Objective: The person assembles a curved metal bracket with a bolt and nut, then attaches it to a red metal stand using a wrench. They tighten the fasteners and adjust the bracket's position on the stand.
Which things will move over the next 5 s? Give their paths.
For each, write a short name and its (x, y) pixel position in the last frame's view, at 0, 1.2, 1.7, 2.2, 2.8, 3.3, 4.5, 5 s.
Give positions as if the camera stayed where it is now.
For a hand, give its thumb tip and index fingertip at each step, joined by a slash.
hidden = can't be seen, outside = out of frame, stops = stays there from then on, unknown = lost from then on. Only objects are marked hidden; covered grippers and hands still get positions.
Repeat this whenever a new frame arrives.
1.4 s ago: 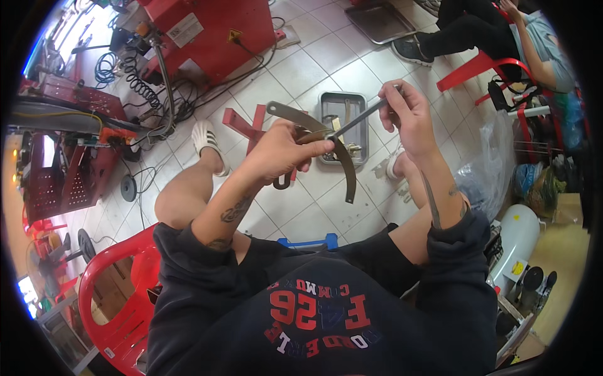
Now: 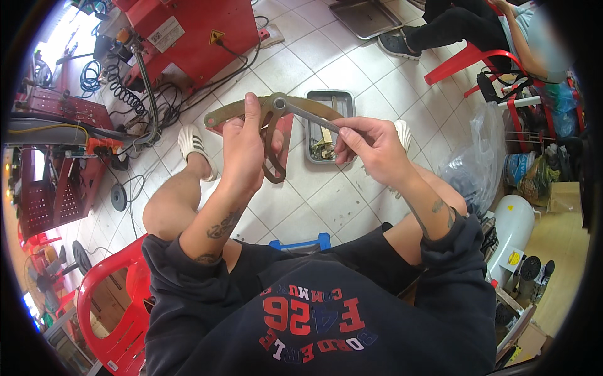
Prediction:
curved metal bracket with slotted arm: (273, 106) (308, 143) (298, 126) (305, 113) (313, 108) (307, 108) (302, 95) (305, 103)
silver combination wrench: (318, 119) (344, 102) (330, 111) (328, 121) (324, 122) (318, 123) (316, 113) (315, 118)
left hand: (250, 90)/(279, 115) (323, 149)/(316, 152) (300, 123)/(306, 133) (306, 116)/(302, 116) (309, 117)/(303, 109) (305, 123)/(303, 117) (304, 108)/(302, 111) (303, 109)/(301, 111)
right hand: (342, 133)/(328, 126) (329, 109)/(323, 131) (317, 119)/(321, 125) (323, 139)/(313, 130) (316, 129)/(316, 118) (317, 130)/(319, 113) (310, 117)/(316, 112) (309, 125)/(313, 115)

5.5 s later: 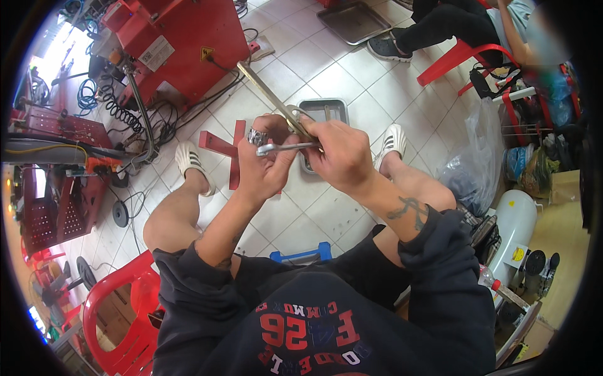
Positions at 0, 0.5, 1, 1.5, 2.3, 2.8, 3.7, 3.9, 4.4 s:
silver combination wrench: (297, 147) (296, 156) (297, 156) (301, 147) (301, 146) (299, 148) (305, 135) (309, 132) (304, 135)
right hand: (303, 142)/(303, 122) (308, 144)/(304, 127) (308, 146)/(304, 127) (309, 143)/(306, 123) (310, 142)/(307, 123) (309, 143)/(304, 124) (308, 139)/(311, 128) stops

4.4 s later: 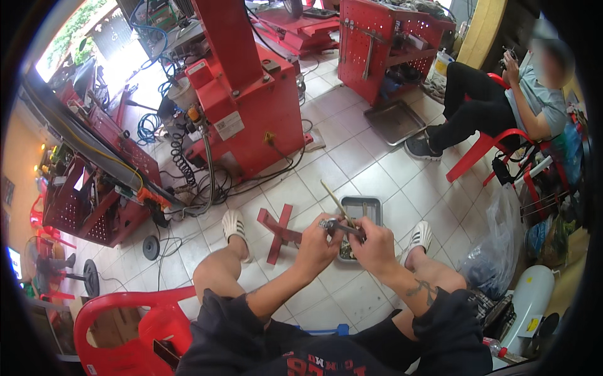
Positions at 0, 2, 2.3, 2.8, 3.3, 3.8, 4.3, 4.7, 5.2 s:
curved metal bracket with slotted arm: (346, 217) (357, 218) (350, 232) (343, 232) (348, 241) (351, 245) (336, 242) (339, 239) (336, 244)
silver combination wrench: (350, 230) (367, 209) (358, 218) (383, 203) (367, 212) (370, 214) (367, 236) (370, 232) (365, 261)
left hand: (342, 228)/(341, 221) (334, 226)/(322, 209) (342, 229)/(351, 244) (336, 229)/(342, 240) (340, 236)/(349, 248) (343, 234)/(349, 248) (323, 225)/(330, 241) (347, 249)/(349, 243) (349, 258)/(348, 254)
right hand: (349, 233)/(354, 228) (358, 224)/(359, 231) (353, 238)/(354, 244) (383, 197)/(377, 199) (365, 211)/(364, 207) (365, 215)/(366, 209) (361, 239)/(357, 234) (365, 236)/(358, 230) (370, 265)/(363, 256)

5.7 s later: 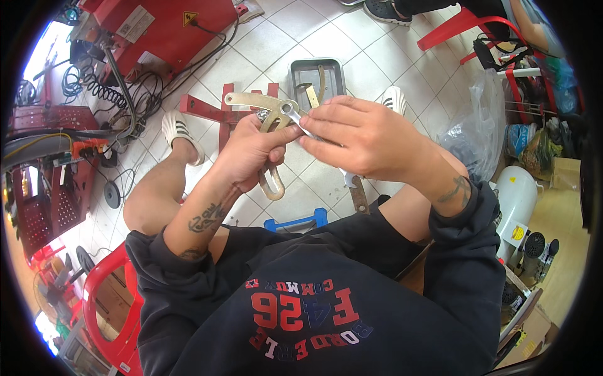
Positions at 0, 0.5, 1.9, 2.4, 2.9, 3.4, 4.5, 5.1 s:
curved metal bracket with slotted arm: (280, 114) (279, 114) (279, 106) (300, 140) (295, 127) (285, 103) (290, 100) (290, 96)
silver combination wrench: (315, 136) (292, 123) (321, 82) (339, 113) (323, 113) (326, 70) (335, 66) (335, 50)
left hand: (298, 126)/(294, 128) (297, 126)/(294, 129) (299, 126)/(295, 123) (312, 161)/(303, 156) (305, 124)/(304, 143) (297, 95)/(299, 118) (306, 100)/(311, 117) (303, 111)/(286, 123)
right hand: (328, 147)/(318, 135) (317, 155)/(310, 141) (367, 37)/(331, 39) (351, 62)/(326, 75) (346, 80)/(325, 80) (311, 147)/(299, 78) (332, 117)/(315, 77) (327, 98)/(301, 73)

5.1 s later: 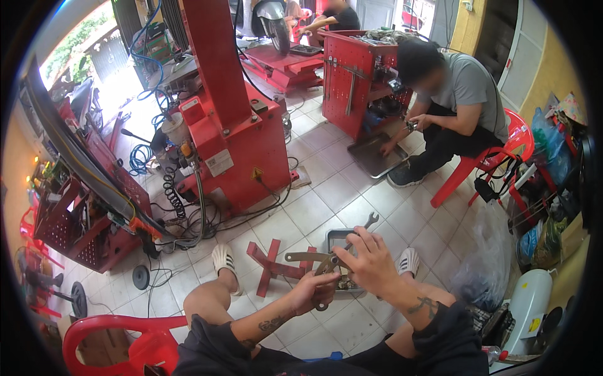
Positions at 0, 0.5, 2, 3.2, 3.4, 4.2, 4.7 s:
curved metal bracket with slotted arm: (330, 262) (324, 270) (339, 282) (337, 288) (338, 288) (338, 287) (346, 246)
silver combination wrench: (359, 235) (353, 241) (356, 247) (349, 260) (352, 260) (346, 279) (367, 257)
left hand: (337, 272)/(325, 278) (340, 284)/(336, 283) (307, 314)/(354, 291) (334, 310)/(333, 296) (335, 311)/(333, 294) (329, 299)/(325, 301) (327, 264)/(322, 263)
right hand: (352, 265)/(338, 249) (342, 265)/(332, 258) (356, 270)/(352, 250) (358, 280)/(344, 271) (360, 280)/(345, 271) (354, 292)/(361, 285) (355, 258)/(362, 276)

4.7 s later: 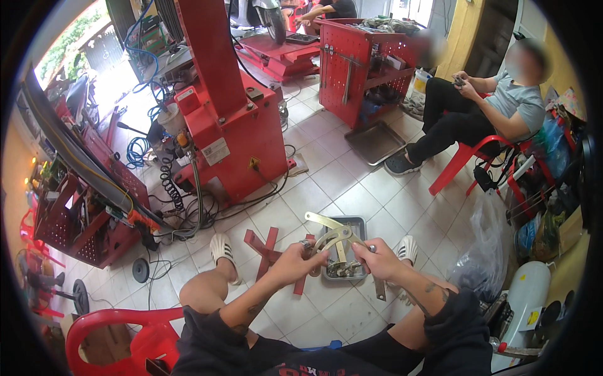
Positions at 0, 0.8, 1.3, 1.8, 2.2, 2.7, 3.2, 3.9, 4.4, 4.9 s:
curved metal bracket with slotted arm: (343, 233) (324, 237) (331, 246) (333, 279) (306, 247) (322, 261) (331, 266) (318, 250) (320, 243) (315, 238)
silver combination wrench: (364, 244) (350, 253) (362, 250) hidden hidden hidden (324, 259) (333, 255) (334, 252) (328, 245)
left hand: (324, 251)/(319, 251) (321, 242)/(323, 254) (295, 261)/(340, 257) (334, 291)/(350, 279) (310, 252)/(316, 241) (315, 242)/(328, 257) (326, 256)/(335, 266) (318, 252)/(326, 252) (320, 247)/(326, 247) (315, 243)/(317, 239)
right hand: (351, 245)/(359, 263) (332, 251)/(341, 271) (345, 261)/(353, 270) (356, 272)/(353, 253) (356, 235)/(356, 242) (324, 266)/(325, 255) (329, 265)/(321, 256) (330, 258)/(339, 250) (329, 270)/(344, 254) (333, 269)/(334, 244)

